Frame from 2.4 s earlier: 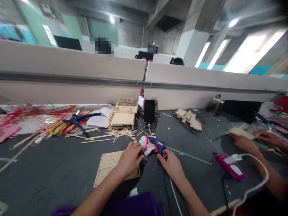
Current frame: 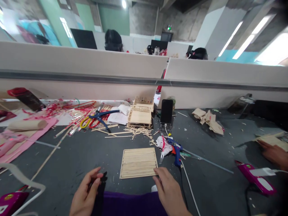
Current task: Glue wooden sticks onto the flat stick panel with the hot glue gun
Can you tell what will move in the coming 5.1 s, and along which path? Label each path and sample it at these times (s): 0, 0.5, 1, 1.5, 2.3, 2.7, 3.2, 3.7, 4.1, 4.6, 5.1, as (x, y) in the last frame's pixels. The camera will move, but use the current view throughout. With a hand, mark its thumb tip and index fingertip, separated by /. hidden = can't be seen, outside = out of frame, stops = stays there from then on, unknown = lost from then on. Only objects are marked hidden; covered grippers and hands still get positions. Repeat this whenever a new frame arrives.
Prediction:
flat wooden stick panel: (139, 163) (139, 163) (139, 163) (139, 161) (137, 158) (136, 161) (135, 176) (136, 171) (136, 168) (135, 165) (133, 166)
left hand: (102, 177)/(99, 169) (132, 186)/(139, 183) (117, 164)/(114, 155) (123, 160)/(118, 151) (118, 160)/(119, 151) (114, 178)/(113, 161) (112, 203)/(110, 182) (107, 197)/(107, 182) (108, 194)/(108, 179) (104, 188)/(107, 179) (106, 177)/(106, 172)
right hand: (158, 176)/(153, 169) (142, 178)/(139, 188) (156, 168)/(153, 159) (158, 165)/(155, 153) (157, 159)/(156, 151) (160, 170)/(158, 160) (164, 188)/(159, 182) (165, 187)/(161, 180) (166, 186)/(161, 180) (164, 177)/(158, 175) (162, 175)/(156, 176)

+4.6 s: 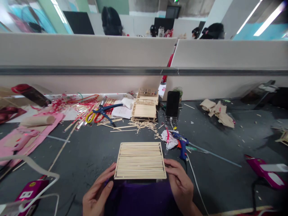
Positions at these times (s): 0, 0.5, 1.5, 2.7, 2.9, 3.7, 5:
flat wooden stick panel: (140, 160) (139, 161) (140, 154) (132, 156) (131, 152) (126, 149) (127, 143)
left hand: (112, 182)/(115, 174) (114, 171)/(114, 165) (114, 162)/(116, 156) (114, 148)/(132, 149) (110, 147)/(127, 144) (103, 149)/(120, 139) (110, 139)/(120, 138)
right hand: (170, 172)/(164, 171) (168, 170)/(162, 171) (168, 157)/(163, 155) (154, 146)/(153, 146) (153, 150)/(151, 147) (192, 158)/(188, 153) (154, 143)/(153, 135)

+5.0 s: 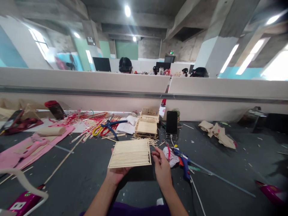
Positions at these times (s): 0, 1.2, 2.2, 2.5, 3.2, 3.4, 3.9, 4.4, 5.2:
flat wooden stick panel: (130, 153) (116, 149) (113, 149) (112, 149) (113, 149) (112, 149) (112, 150) (116, 151) (130, 157)
wooden stick model with railing: (147, 127) (147, 127) (145, 125) (147, 119) (148, 121) (148, 121) (147, 123) (147, 125) (148, 126)
left hand: (115, 148)/(125, 146) (100, 149)/(106, 143) (101, 150)/(103, 144) (101, 150)/(100, 145) (101, 149)/(101, 143) (100, 149)/(100, 143) (99, 151)/(98, 144) (102, 152)/(104, 145) (115, 151)/(122, 144)
right hand: (155, 156)/(155, 149) (149, 163)/(147, 163) (148, 125)/(146, 125) (153, 114)/(154, 117) (154, 118)/(156, 120) (152, 120)/(151, 120) (147, 127)/(146, 127) (148, 133)/(147, 133) (151, 154)/(149, 154)

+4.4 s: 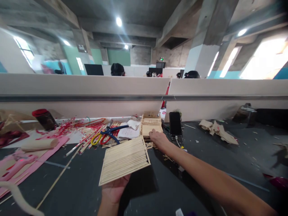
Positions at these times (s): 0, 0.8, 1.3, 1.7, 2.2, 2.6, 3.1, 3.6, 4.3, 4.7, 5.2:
flat wooden stick panel: (125, 160) (139, 166) (137, 164) (143, 162) (145, 159) (146, 160) (146, 163) (149, 163) (156, 152) (156, 162) (153, 174)
left hand: (108, 162)/(110, 154) (120, 159)/(128, 151) (123, 161)/(130, 153) (125, 158)/(139, 153) (125, 157)/(143, 151) (124, 157)/(138, 152) (123, 157)/(125, 148) (125, 160)/(127, 155) (135, 158)/(132, 157) (139, 170)/(135, 175) (138, 182)/(132, 189)
right hand: (154, 137)/(152, 136) (162, 159)/(158, 159) (170, 150)/(163, 152) (171, 151)/(164, 150) (164, 157)/(162, 153) (166, 156)/(165, 150) (170, 158)/(167, 153) (176, 160)/(173, 157) (178, 157)/(177, 160) (177, 161)/(175, 163) (172, 168)/(172, 175)

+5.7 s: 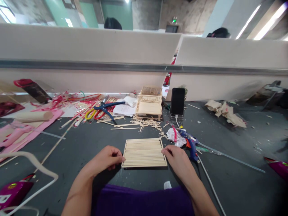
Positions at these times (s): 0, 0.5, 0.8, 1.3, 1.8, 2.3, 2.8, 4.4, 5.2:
left hand: (127, 158)/(121, 164) (129, 158)/(122, 163) (129, 154)/(124, 159) (124, 144)/(126, 140) (127, 146)/(129, 141) (128, 146)/(130, 142) (126, 140)/(127, 140) outside (122, 157)/(126, 154)
right hand: (165, 150)/(164, 156) (166, 149)/(165, 155) (164, 149)/(162, 153) (139, 156)/(138, 158) (163, 154)/(163, 154) (163, 155)/(162, 156) (167, 150)/(168, 156) unknown

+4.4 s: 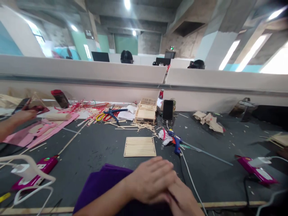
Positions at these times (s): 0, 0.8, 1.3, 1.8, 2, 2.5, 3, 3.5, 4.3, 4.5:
flat wooden stick panel: (140, 146) (140, 148) (140, 147) (140, 147) (140, 146) (139, 142) stops
left hand: (170, 198)/(175, 178) (124, 144)/(126, 144) (119, 143)/(121, 143) (124, 146)/(126, 145) (124, 146)/(126, 144) (122, 143)/(124, 139) (121, 143)/(123, 139) (123, 143)/(122, 140) (124, 145)/(123, 139) (124, 145)/(123, 139)

